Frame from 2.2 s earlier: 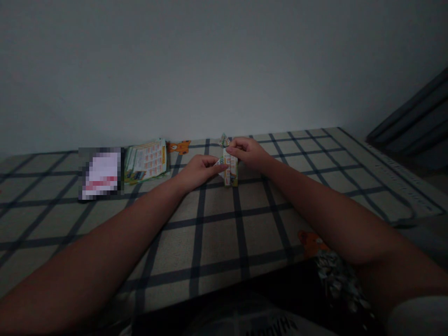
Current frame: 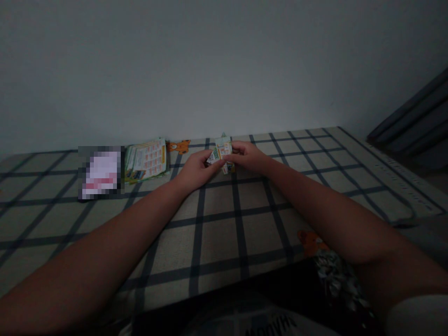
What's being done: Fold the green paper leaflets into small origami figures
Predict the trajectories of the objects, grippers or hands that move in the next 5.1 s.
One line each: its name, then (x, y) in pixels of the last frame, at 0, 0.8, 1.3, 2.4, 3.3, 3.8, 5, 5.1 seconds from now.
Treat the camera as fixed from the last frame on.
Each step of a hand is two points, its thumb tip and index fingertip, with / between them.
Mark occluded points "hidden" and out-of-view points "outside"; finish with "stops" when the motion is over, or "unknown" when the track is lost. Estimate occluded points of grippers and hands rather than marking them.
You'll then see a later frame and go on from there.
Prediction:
left hand: (226, 162)/(222, 164) (227, 166)/(222, 166) (229, 165)/(223, 167) (226, 161)/(217, 171) (229, 169)/(218, 176) (229, 171)/(217, 177) (219, 151)/(219, 155) (219, 150)/(218, 154)
right hand: (223, 158)/(224, 158) (223, 152)/(228, 158) (223, 152)/(230, 158) (223, 152)/(230, 160) (225, 147)/(237, 154) (227, 147)/(236, 154) (223, 151)/(227, 156) (222, 153)/(226, 157)

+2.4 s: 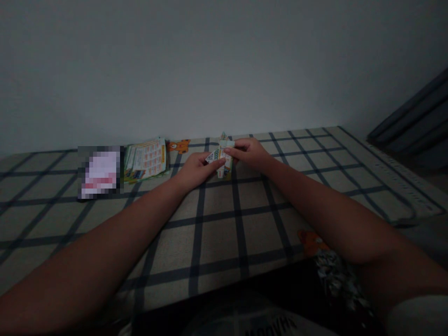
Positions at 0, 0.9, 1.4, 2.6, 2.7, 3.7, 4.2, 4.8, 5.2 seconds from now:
left hand: (226, 161)/(217, 170) (229, 169)/(217, 176) (229, 170)/(217, 177) (219, 151)/(218, 155) (218, 150)/(218, 154) (223, 159)/(226, 157) (225, 159)/(227, 161) (228, 159)/(228, 160) (226, 155)/(226, 159)
right hand: (223, 151)/(230, 159) (225, 146)/(237, 153) (226, 147)/(235, 154) (222, 151)/(227, 156) (222, 153)/(226, 157) (218, 157)/(222, 158) (220, 146)/(224, 152) (223, 144)/(227, 148) (225, 144)/(227, 147)

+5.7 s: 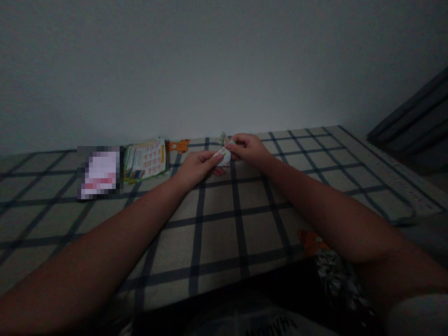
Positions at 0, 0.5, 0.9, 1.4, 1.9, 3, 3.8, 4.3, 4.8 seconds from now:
left hand: (227, 155)/(227, 161) (226, 156)/(225, 164) (225, 154)/(225, 160) (223, 151)/(225, 157) (219, 148)/(219, 155) (227, 162)/(221, 164) (222, 153)/(216, 155) (227, 160)/(222, 154) (224, 155)/(220, 149)
right hand: (224, 145)/(227, 148) (223, 150)/(225, 152) (224, 150)/(225, 152) (225, 150)/(226, 150) (225, 139)/(229, 145) (222, 139)/(226, 153) (220, 155)/(224, 155) (221, 153)/(227, 156) (222, 151)/(223, 155)

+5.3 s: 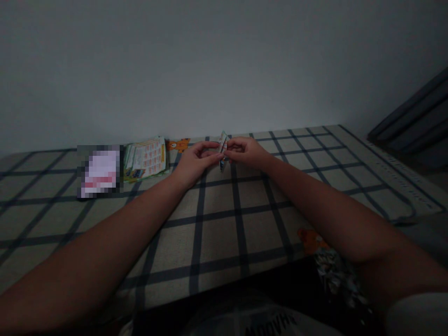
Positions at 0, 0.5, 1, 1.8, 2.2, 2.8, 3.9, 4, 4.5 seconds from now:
folded green and white paper leaflet: (223, 153) (222, 153) (224, 153) (223, 156) (219, 160) (222, 157) (215, 147) (214, 148) (221, 153)
left hand: (224, 157)/(220, 146) (222, 152)/(217, 148) (225, 156)/(219, 150) (223, 160)/(221, 151) (218, 159)/(217, 165) (222, 158)/(225, 150) (218, 149)/(218, 161) (217, 148)/(216, 163) (221, 150)/(221, 146)
right hand: (222, 155)/(222, 153) (223, 155)/(224, 154) (221, 156)/(226, 154) (222, 159)/(223, 153) (220, 160)/(220, 156) (225, 156)/(223, 151) (222, 139)/(225, 144) (219, 146)/(223, 146) (221, 152)/(224, 152)

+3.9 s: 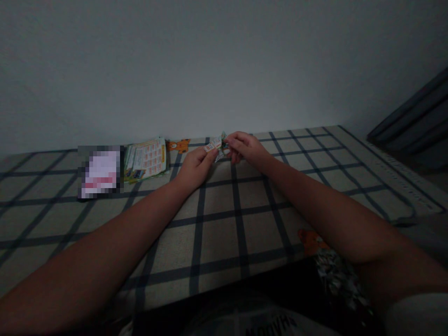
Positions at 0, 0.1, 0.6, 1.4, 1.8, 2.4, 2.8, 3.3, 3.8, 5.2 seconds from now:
folded green and white paper leaflet: (215, 147) (214, 148) (221, 154) (223, 154) (222, 158) (220, 156) (222, 160) (228, 153) (224, 154) (223, 150)
left hand: (218, 150)/(219, 162) (218, 149)/(216, 164) (221, 151)/(221, 147) (221, 153)/(224, 150) (222, 155)/(223, 156) (219, 152)/(217, 152) (220, 155)/(217, 157) (221, 154)/(218, 157) (221, 154)/(217, 163) (221, 153)/(216, 165)
right hand: (222, 140)/(225, 145) (219, 147)/(223, 147) (221, 152)/(224, 153) (223, 151)/(225, 153) (221, 155)/(225, 153) (221, 151)/(224, 152) (223, 155)/(222, 155) (223, 143)/(224, 145) (222, 147)/(226, 156) (221, 147)/(229, 155)

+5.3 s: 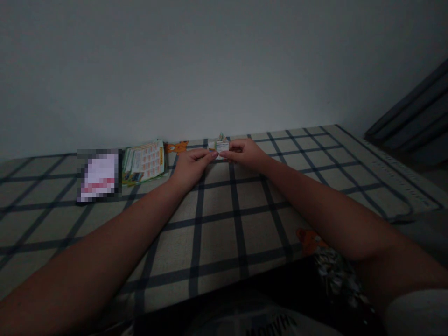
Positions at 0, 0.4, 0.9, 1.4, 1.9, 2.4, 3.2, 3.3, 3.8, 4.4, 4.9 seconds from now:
folded green and white paper leaflet: (220, 149) (219, 154) (219, 154) (219, 152) (218, 151) (218, 155) (217, 162) (215, 163) (216, 155) stops
left hand: (218, 153)/(213, 166) (219, 156)/(214, 160) (215, 149)/(216, 150) (223, 157)/(218, 154) (218, 149)/(217, 150) (217, 151)/(217, 147) (217, 152)/(218, 150) stops
right hand: (219, 155)/(227, 158) (219, 159)/(231, 163) (221, 158)/(229, 160) (223, 156)/(227, 157) (221, 152)/(227, 151) (221, 155)/(226, 152) (219, 161)/(218, 157) (219, 162)/(217, 159) (220, 154)/(219, 145) (219, 164)/(219, 158) (220, 156)/(223, 157)

